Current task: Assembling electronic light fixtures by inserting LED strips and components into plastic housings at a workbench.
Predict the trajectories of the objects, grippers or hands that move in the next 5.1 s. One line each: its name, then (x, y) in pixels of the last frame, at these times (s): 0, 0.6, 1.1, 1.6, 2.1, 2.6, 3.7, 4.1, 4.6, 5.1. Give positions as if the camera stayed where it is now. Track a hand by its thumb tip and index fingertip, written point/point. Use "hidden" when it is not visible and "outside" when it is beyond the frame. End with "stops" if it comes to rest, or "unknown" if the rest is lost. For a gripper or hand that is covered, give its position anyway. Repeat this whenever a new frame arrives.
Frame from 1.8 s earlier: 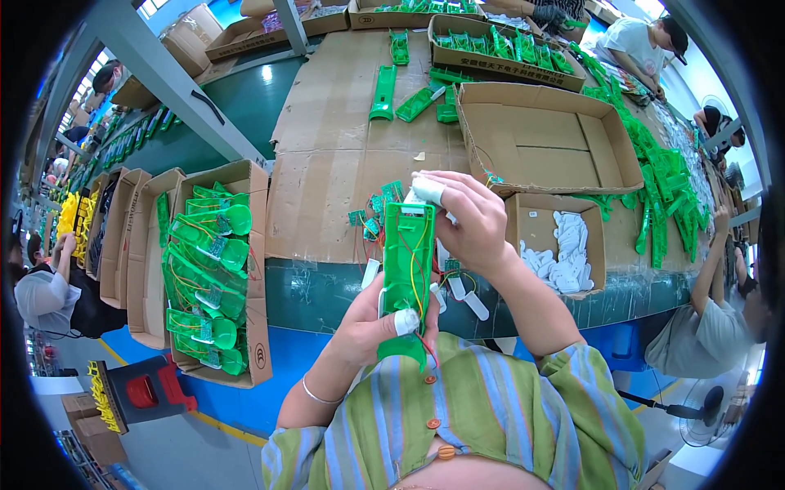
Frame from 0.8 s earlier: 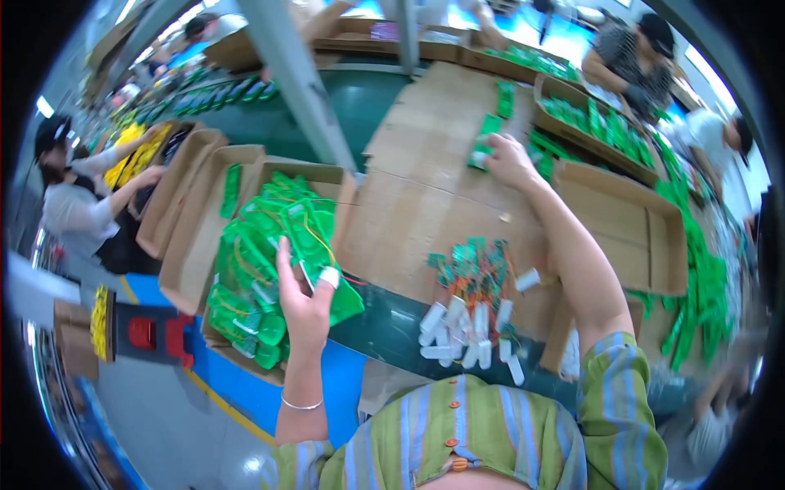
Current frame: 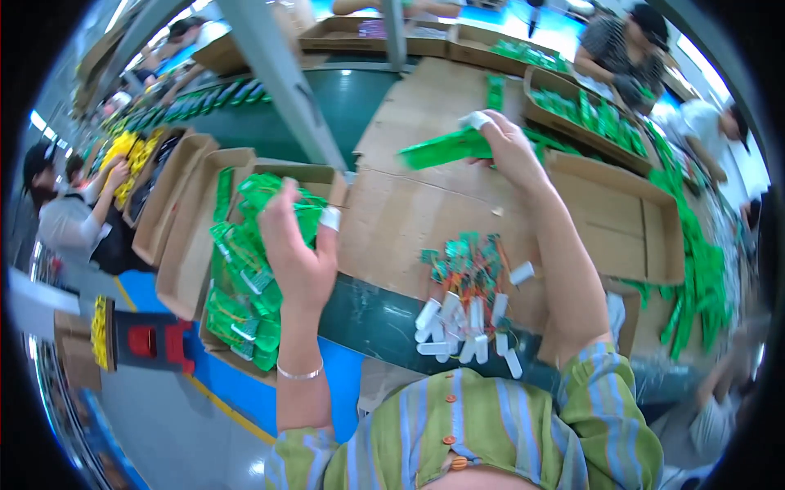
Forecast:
green plastic housing: (451, 148) (446, 269) (455, 278) (448, 300) (451, 300) (410, 311) (412, 272) (413, 273) (418, 275) (424, 268)
white oval plastic switch piece: hidden hidden (595, 299) (459, 325) (455, 321) (410, 332) (401, 291) (397, 302) (397, 301) (402, 297)
circuit board wired to white LED strip: hidden hidden hidden hidden hidden (471, 317) (461, 300) (423, 306) stops
left hand: (332, 223)/(290, 195) (453, 310)/(454, 271) (455, 326)/(438, 274) (460, 347)/(428, 277) (440, 325)/(435, 279) (414, 341)/(408, 299) (397, 301)/(425, 264) (387, 305)/(418, 278) (385, 308)/(419, 284) (393, 312)/(421, 283)
right hand: (480, 125)/(471, 123) (574, 325)/(574, 311) (598, 313)/(597, 305) (463, 333)/(459, 323) (457, 324)/(460, 319) (477, 316)/(471, 312) (477, 305)/(474, 293) (440, 332)/(431, 316) (434, 337)/(429, 319) (438, 340)/(435, 319)

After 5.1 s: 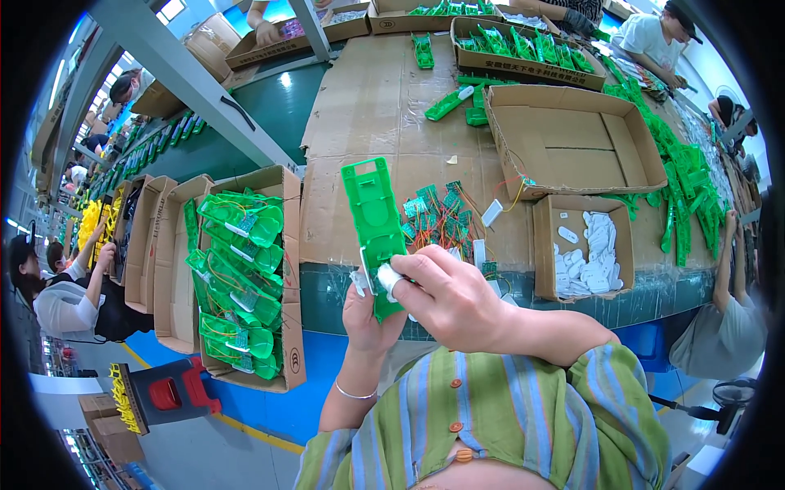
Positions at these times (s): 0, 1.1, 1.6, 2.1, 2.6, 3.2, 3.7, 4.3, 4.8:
green plastic housing: (377, 233) (393, 227) (404, 233) (332, 194) (378, 222) (381, 228) (383, 234) (397, 248) (388, 245)
white oval plastic switch piece: (367, 269) (384, 276) (385, 283) (333, 241) (374, 268) (388, 287) (383, 281) (388, 284) (387, 294)
circuit board wired to white LED strip: (388, 268) (406, 278) (410, 274) (399, 255) (435, 270) (431, 292) (419, 277) (424, 254) (438, 248)
left hand: (361, 286)/(382, 251) (413, 279)/(399, 246) (408, 281)/(401, 253) (366, 242)/(331, 194) (412, 275)/(400, 243) (417, 291)/(404, 249) (409, 287)/(395, 250) (417, 295)/(400, 244) (409, 294)/(375, 250)
right hand: (412, 302)/(401, 281) (438, 281)/(430, 273) (426, 285)/(424, 265) (446, 266)/(437, 250) (455, 242)/(462, 212) (429, 298)/(427, 271) (441, 282)/(436, 258) (459, 237)/(452, 219) (474, 220)/(477, 210)

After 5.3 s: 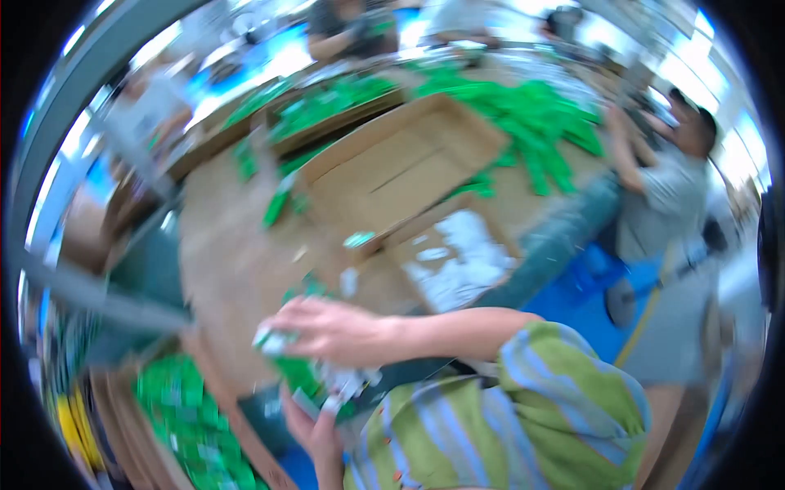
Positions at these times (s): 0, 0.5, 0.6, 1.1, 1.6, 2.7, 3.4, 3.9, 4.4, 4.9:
green plastic housing: (298, 370) (293, 384) (294, 383) (314, 370) (198, 443) hidden hidden hidden hidden hidden
white oval plastic switch piece: (305, 403) (315, 405) (317, 406) (328, 408) hidden hidden hidden hidden hidden hidden
circuit board wired to white LED strip: (307, 370) (300, 392) (301, 391) (318, 377) (200, 450) hidden hidden hidden hidden hidden
cardboard box of assembled green housings: (196, 426) (196, 426) (196, 426) (196, 426) (196, 426) (234, 447) (207, 232) (204, 202) (198, 210) (198, 210)
large empty cardboard box: (399, 169) (399, 169) (399, 169) (399, 169) (399, 169) (399, 169) (399, 169) (396, 172) (377, 100) (445, 96)
circuit board wired to white LED strip: (358, 240) (358, 240) (358, 240) (358, 240) (358, 240) (358, 240) (358, 240) (358, 240) (280, 220) (369, 186)
left hand: (334, 402)/(298, 374) (322, 422)/(305, 387) (327, 419)/(304, 383) (347, 406)/(310, 372) (200, 470)/(178, 472) outside (203, 325)/(209, 312) (188, 271)/(195, 273) (209, 337)/(181, 317) (261, 359)/(238, 337)
right hand: (309, 349)/(280, 336) (305, 358)/(285, 340) (299, 361)/(282, 340) (315, 341)/(288, 324) (340, 260)/(329, 251) (278, 359)/(262, 354) (384, 159)/(372, 146) (473, 179)/(470, 181) (462, 142)/(465, 139) (490, 141)/(487, 142)

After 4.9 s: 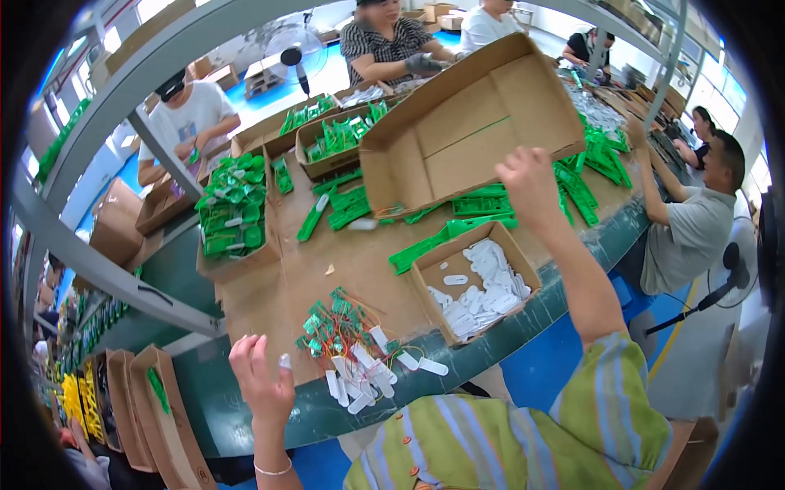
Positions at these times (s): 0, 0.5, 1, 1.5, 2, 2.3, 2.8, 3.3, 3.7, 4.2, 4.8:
large empty cardboard box: (469, 129) (427, 157) (462, 143) (237, 420) (238, 392) stops
green plastic housing: (444, 240) (444, 240) (444, 240) (444, 240) (400, 258) (389, 243) (359, 318) (342, 331) (334, 336) (331, 345) (321, 355)
white oval plastic switch piece: hidden hidden hidden hidden hidden hidden hidden hidden (464, 269) (357, 357) (356, 356)
circuit board wired to white LED strip: (395, 212) (348, 258) (396, 300) stops
left hand: (281, 360)/(261, 337) (336, 288)/(344, 256) (348, 314)/(352, 276) (296, 471)/(292, 462) (278, 409)/(257, 393) (291, 409)/(266, 395) (345, 370)/(344, 337) (373, 373)/(334, 334) (371, 377)/(336, 340) (364, 372)/(335, 345) (352, 378)/(325, 350)
right hand: (509, 173)/(506, 174) (528, 208)/(519, 201) (538, 202)/(531, 194) (395, 272)/(386, 262) (413, 257)/(402, 248) (403, 250)/(392, 233) (370, 287)/(352, 254) (455, 270)/(451, 265) (462, 261)/(456, 254) (369, 355)/(360, 343) (369, 375)/(366, 366)

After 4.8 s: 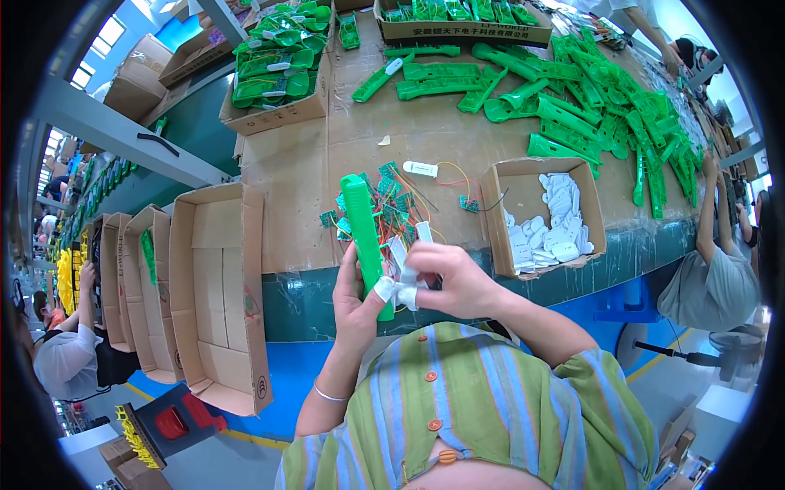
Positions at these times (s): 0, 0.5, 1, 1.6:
green plastic housing: (367, 246) (377, 249) (321, 243) (311, 229)
white oval plastic switch piece: (400, 255) (394, 278) (342, 272) (335, 257)
circuit board wired to white LED strip: (469, 203) (469, 203) (465, 202) (399, 219)
left hand: (388, 281)/(359, 236) (401, 290)/(365, 240) (347, 276)/(326, 246) (335, 258)/(344, 217)
right hand: (409, 283)/(409, 271) (402, 276)/(404, 264) (448, 171)/(444, 169) (414, 223)/(412, 209)

